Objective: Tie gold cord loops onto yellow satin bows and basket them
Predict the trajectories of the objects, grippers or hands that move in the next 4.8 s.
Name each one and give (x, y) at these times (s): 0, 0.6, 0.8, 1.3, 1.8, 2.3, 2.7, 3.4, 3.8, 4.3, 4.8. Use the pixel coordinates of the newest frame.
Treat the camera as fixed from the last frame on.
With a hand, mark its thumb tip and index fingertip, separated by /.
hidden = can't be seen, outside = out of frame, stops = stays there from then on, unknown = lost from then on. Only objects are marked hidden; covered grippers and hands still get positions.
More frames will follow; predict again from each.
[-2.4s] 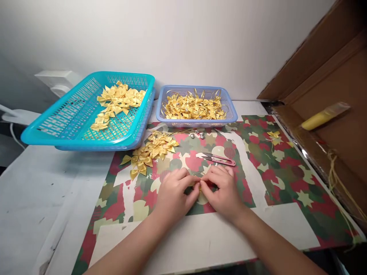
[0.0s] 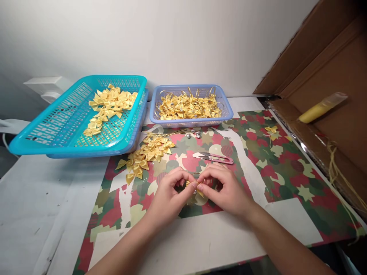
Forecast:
yellow satin bow with gold loop and bell: (196, 189) (194, 186) (194, 186) (196, 187) (198, 186) (200, 188) (203, 192) (195, 188) (190, 183) (192, 181) (195, 181)
pink thread snips: (217, 158) (217, 158) (217, 158) (217, 158) (217, 158) (217, 158) (217, 158) (219, 156) (206, 180) (207, 177) (206, 176)
left hand: (195, 182)/(194, 189) (193, 181)/(194, 188) (193, 182)/(194, 188) (193, 182)/(194, 187) (193, 186)/(194, 187) (192, 188)/(191, 193) (198, 184)/(199, 187) (193, 180)/(192, 188) (186, 175)/(188, 180) (188, 175)/(191, 181) (189, 175)/(191, 183)
right hand: (198, 185)/(200, 189) (201, 182)/(201, 189) (201, 181)/(203, 189) (201, 180)/(202, 187) (201, 183)/(200, 184) (203, 180)/(204, 186) (200, 180)/(197, 187) (218, 158)/(222, 160) (207, 178)/(213, 185) (207, 175)/(214, 181) (206, 175)/(214, 183)

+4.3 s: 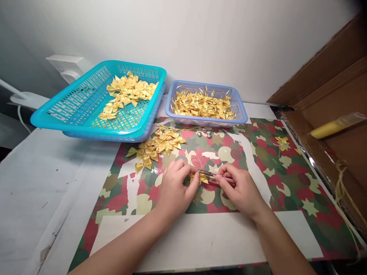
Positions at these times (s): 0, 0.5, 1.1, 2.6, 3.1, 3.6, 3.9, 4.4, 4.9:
yellow satin bow with gold loop and bell: (201, 178) (203, 179) (203, 179) (206, 177) (207, 179) (208, 178) (209, 178) (207, 179) (210, 180)
pink thread snips: (217, 176) (216, 176) (215, 176) (230, 163) stops
left hand: (197, 172)/(199, 179) (198, 172)/(199, 180) (198, 173)/(198, 181) (206, 180)/(201, 181) (202, 180)/(201, 188) (203, 181)/(197, 191) (200, 180)/(193, 193) (204, 181)/(194, 191) (204, 180)/(199, 194)
right hand: (216, 175)/(222, 182) (215, 174)/(222, 183) (214, 174)/(221, 182) (212, 180)/(211, 176) (211, 183)/(213, 189) (214, 180)/(217, 192) (216, 181)/(221, 194) (213, 181)/(214, 193) (217, 181)/(219, 196)

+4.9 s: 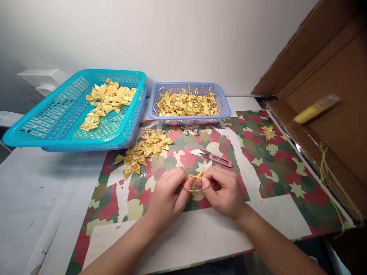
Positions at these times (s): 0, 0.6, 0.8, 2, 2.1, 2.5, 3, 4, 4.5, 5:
yellow satin bow with gold loop and bell: (197, 177) (195, 181) (194, 180) (194, 179) (195, 179) (197, 180) (198, 182) (195, 176) (185, 109) (157, 111)
left hand: (190, 178)/(187, 192) (190, 178)/(185, 195) (190, 174)/(183, 195) (188, 182)/(182, 184) (190, 184)/(187, 189) (190, 186)/(190, 193) (193, 184)/(192, 196) (189, 171)/(189, 173) (190, 176)/(190, 176) (182, 171)/(184, 171)
right hand: (203, 178)/(206, 191) (205, 180)/(209, 181) (200, 178)/(207, 189) (204, 177)/(203, 188) (204, 178)/(201, 188) (201, 185)/(203, 188) (204, 184)/(208, 197) (207, 164)/(211, 171) (177, 83)/(176, 86) (142, 85)/(143, 93)

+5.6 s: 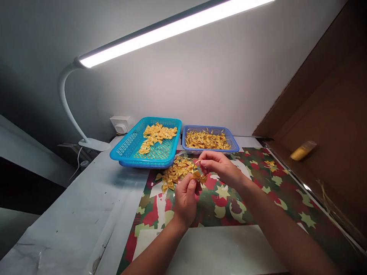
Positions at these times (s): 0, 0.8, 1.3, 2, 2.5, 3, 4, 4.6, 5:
yellow satin bow with gold loop and bell: (198, 177) (200, 178) (210, 183) (208, 184) (211, 188) (214, 190) (216, 192) stops
left hand: (193, 179)/(197, 190) (194, 179)/(196, 192) (205, 178)/(201, 189) (205, 181)/(201, 177) (207, 184)/(200, 177) (210, 188)/(216, 188) (218, 195)/(221, 187) stops
right hand: (199, 163)/(202, 167) (202, 163)/(204, 167) (204, 166)/(207, 170) (202, 165)/(205, 170) (228, 185)/(233, 184) (235, 188)/(231, 184) (230, 194)/(229, 193) (229, 194)/(229, 194) (233, 190)/(231, 191)

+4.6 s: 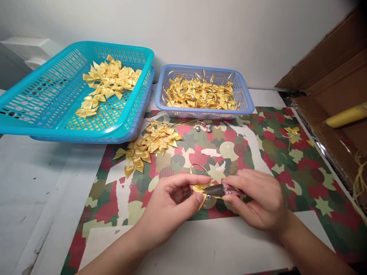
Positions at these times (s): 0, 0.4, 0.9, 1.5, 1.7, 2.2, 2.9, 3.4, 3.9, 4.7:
yellow satin bow with gold loop and bell: (202, 191) (205, 191) (206, 190) (205, 193) (205, 193) (206, 192) (206, 192) (206, 193) (208, 197) (208, 201)
pink thread snips: (224, 189) (231, 185) (228, 190) (227, 190) (227, 190) (227, 190) (228, 189) (229, 189) (227, 188) (227, 191)
left hand: (205, 192)/(213, 182) (207, 193)/(213, 183) (206, 191)/(205, 187) (205, 193)/(205, 192) (206, 194)/(206, 193) (204, 193)/(206, 191) (202, 192)/(205, 192) (204, 190)/(204, 190) (208, 196)/(203, 188) (209, 199)/(204, 190)
right hand: (226, 192)/(225, 189) (234, 188)/(230, 186) (232, 195)/(228, 189) (231, 194)/(230, 191) (229, 194)/(230, 191) (229, 191)/(231, 192) (228, 192)/(230, 191) (232, 194)/(230, 187) (227, 194)/(229, 186) (227, 196)/(229, 194)

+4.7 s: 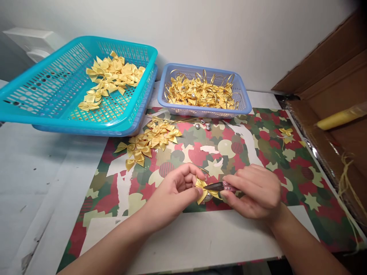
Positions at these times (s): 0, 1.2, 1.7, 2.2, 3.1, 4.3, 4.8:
yellow satin bow with gold loop and bell: (206, 192) (211, 179) (193, 117) hidden hidden hidden hidden
pink thread snips: (224, 186) (219, 150) stops
left hand: (207, 190)/(203, 182) (199, 184)/(201, 190) (190, 125)/(189, 128) unknown
right hand: (224, 188)/(226, 186) (215, 179)/(223, 188) (221, 167)/(222, 178) (217, 169)/(220, 178) (232, 156)/(230, 164) (331, 144)/(332, 137) unknown

